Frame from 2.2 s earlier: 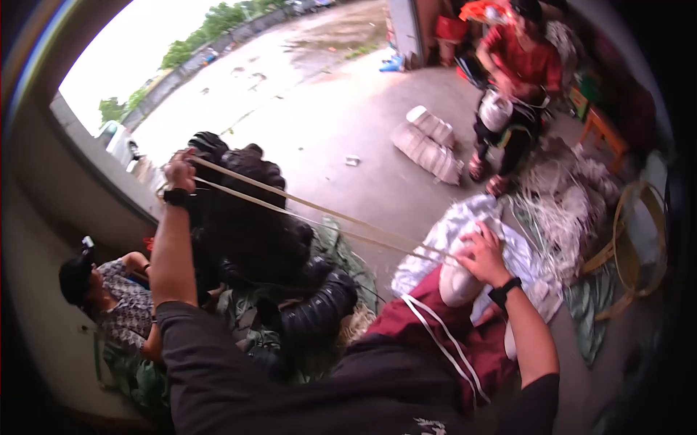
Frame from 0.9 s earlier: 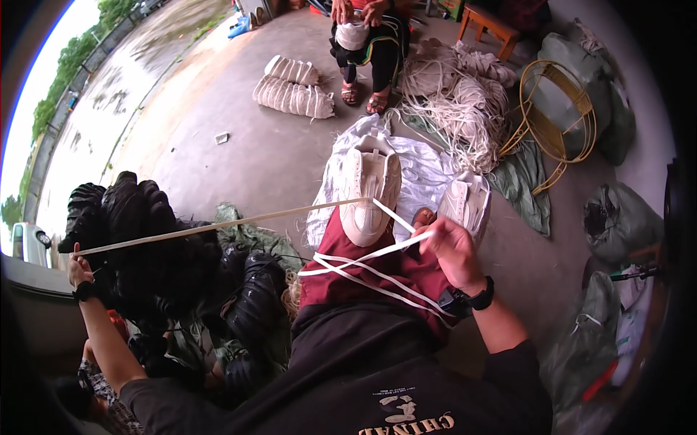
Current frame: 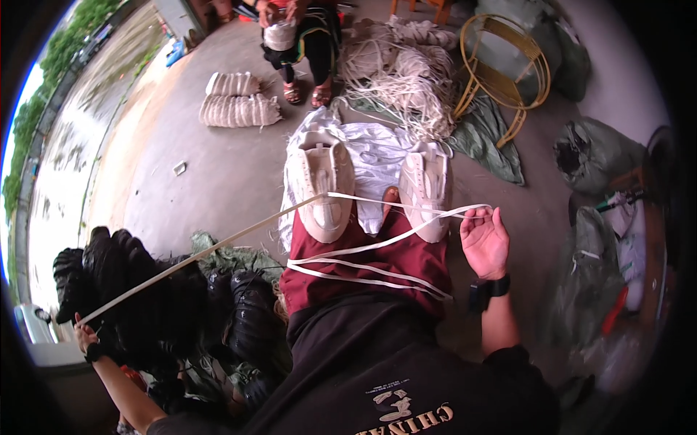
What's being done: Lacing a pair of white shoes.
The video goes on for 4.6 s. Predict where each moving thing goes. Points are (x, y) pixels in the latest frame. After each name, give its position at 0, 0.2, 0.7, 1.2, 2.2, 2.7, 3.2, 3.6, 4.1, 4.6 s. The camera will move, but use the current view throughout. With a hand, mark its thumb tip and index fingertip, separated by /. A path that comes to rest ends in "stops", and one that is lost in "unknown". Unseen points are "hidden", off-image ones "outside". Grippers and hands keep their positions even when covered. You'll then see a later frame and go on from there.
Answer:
flat white shoelace: (327, 195) (337, 191) (351, 187) (341, 187) (330, 189) (331, 189) (340, 188) (350, 187) (369, 186) (395, 189)
left hand: (77, 320)/(77, 309) (83, 311)/(81, 302) (79, 314)/(76, 304) (75, 319)/(72, 309) (73, 311)/(71, 301) (75, 308)/(73, 298) (74, 306)/(70, 295) (78, 283)/(76, 276) (90, 231)/(89, 223) (109, 186)/(109, 178)
right hand: (503, 208)/(493, 210) (523, 208)/(516, 208) (535, 216)/(531, 213) (472, 201)/(457, 202) (394, 180)/(385, 187) (394, 192)/(391, 188) (449, 195)/(439, 192) (501, 205)/(494, 202) (530, 217)/(524, 214) (556, 229)/(552, 224)

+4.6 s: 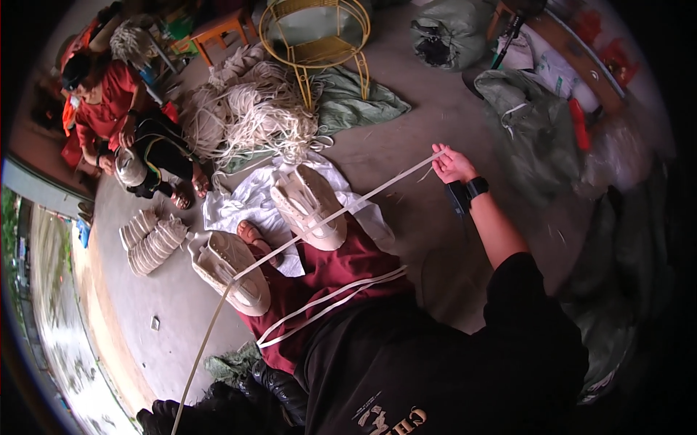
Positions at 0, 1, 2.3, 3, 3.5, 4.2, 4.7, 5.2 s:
flat white shoelace: (236, 278) (257, 273) (209, 314) (221, 303) (221, 303) (145, 402) (161, 391) (125, 356)
left hand: (117, 388)/(113, 383) (100, 316)/(97, 307) outside outside outside unknown
right hand: (449, 143)/(442, 142) (503, 138)/(498, 134) (499, 116)/(492, 109) (508, 131)/(502, 125) (509, 133)/(504, 128) (406, 40)/(384, 21) (150, 331)/(149, 327) (169, 330)/(173, 328)

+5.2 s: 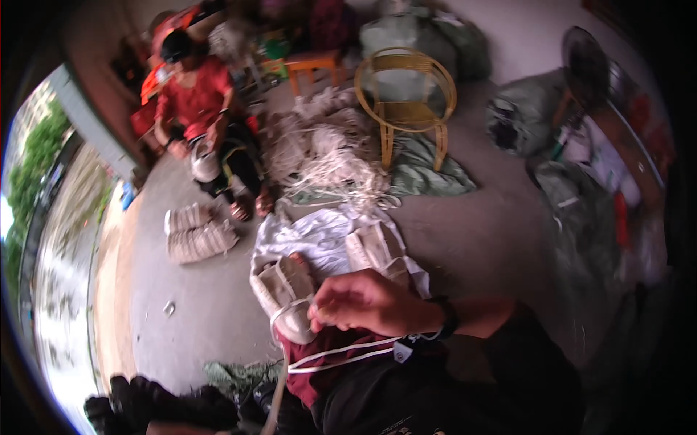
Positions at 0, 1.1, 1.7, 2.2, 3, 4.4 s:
flat white shoelace: (292, 321) (323, 270) (351, 263) (372, 267) (307, 297) (289, 315)
right hand: (326, 311)/(318, 312) (334, 279)/(331, 283) (352, 272)/(349, 278) (371, 276)/(366, 282) (324, 286)/(317, 287) (298, 304)/(296, 302)

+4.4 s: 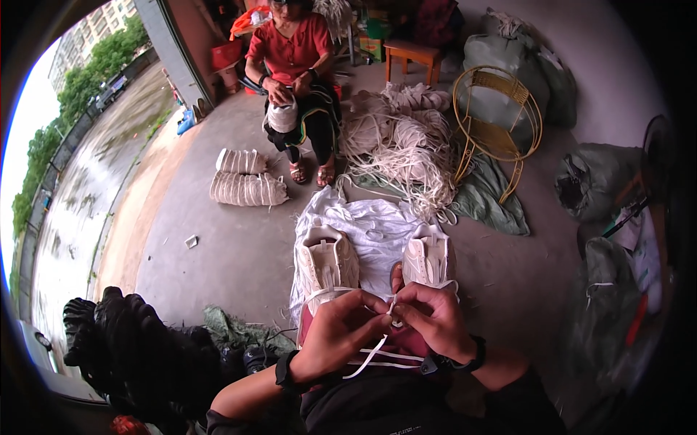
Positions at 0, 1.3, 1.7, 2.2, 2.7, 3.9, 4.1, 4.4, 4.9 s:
flat white shoelace: (387, 318) (342, 322) (331, 321) (311, 319) (287, 325) (241, 337) (241, 338) (242, 340) (249, 345)
left hand: (390, 319)/(388, 311) (345, 326)/(344, 319) (332, 326)/(330, 319) (312, 323)/(310, 315) (286, 326)/(285, 320) (235, 340)/(239, 335) (235, 341)/(238, 336) (237, 345)/(239, 339) (243, 351)/(246, 343)
right hand: (400, 308)/(395, 304) (358, 314)/(354, 311) (345, 315)/(340, 311) (323, 311)/(318, 307) (298, 317)/(295, 314) (250, 330)/(249, 328) (250, 331)/(250, 329) (251, 334)/(250, 332) (259, 339)/(258, 337)

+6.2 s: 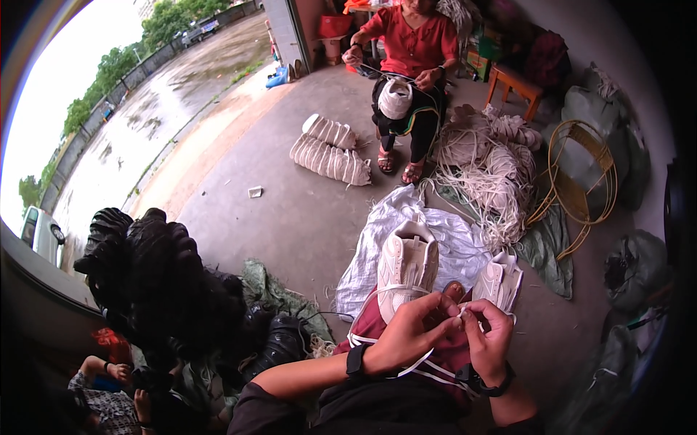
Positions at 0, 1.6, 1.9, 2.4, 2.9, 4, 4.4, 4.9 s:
flat white shoelace: (457, 315) (482, 314) (485, 314) (487, 314) stops
left hand: (461, 320)/(460, 313) (487, 319)/(483, 314) (489, 320)/(486, 313) stops
right hand: (468, 310)/(466, 310) (492, 310)/(489, 310) (495, 309)/(493, 307) (496, 310)/(495, 308) (495, 310)/(492, 308) (496, 310)/(496, 309) (499, 306)/(498, 305) (502, 306)/(499, 306)

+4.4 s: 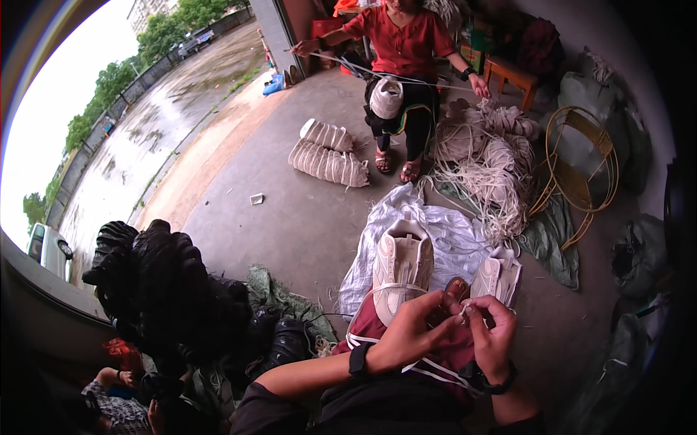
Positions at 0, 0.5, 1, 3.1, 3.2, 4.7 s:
flat white shoelace: (461, 313) (464, 312) (465, 312) (465, 290) stops
left hand: (462, 320)/(459, 313) (466, 318)/(462, 312) (466, 319)/(464, 312) (469, 283)/(465, 281) (468, 282)/(465, 280) (462, 281)/(466, 277)
right hand: (473, 305)/(472, 304) (476, 305)/(473, 304) (476, 307)/(473, 307) (473, 283)/(471, 280) (473, 283)/(471, 280) (466, 290)/(468, 285)

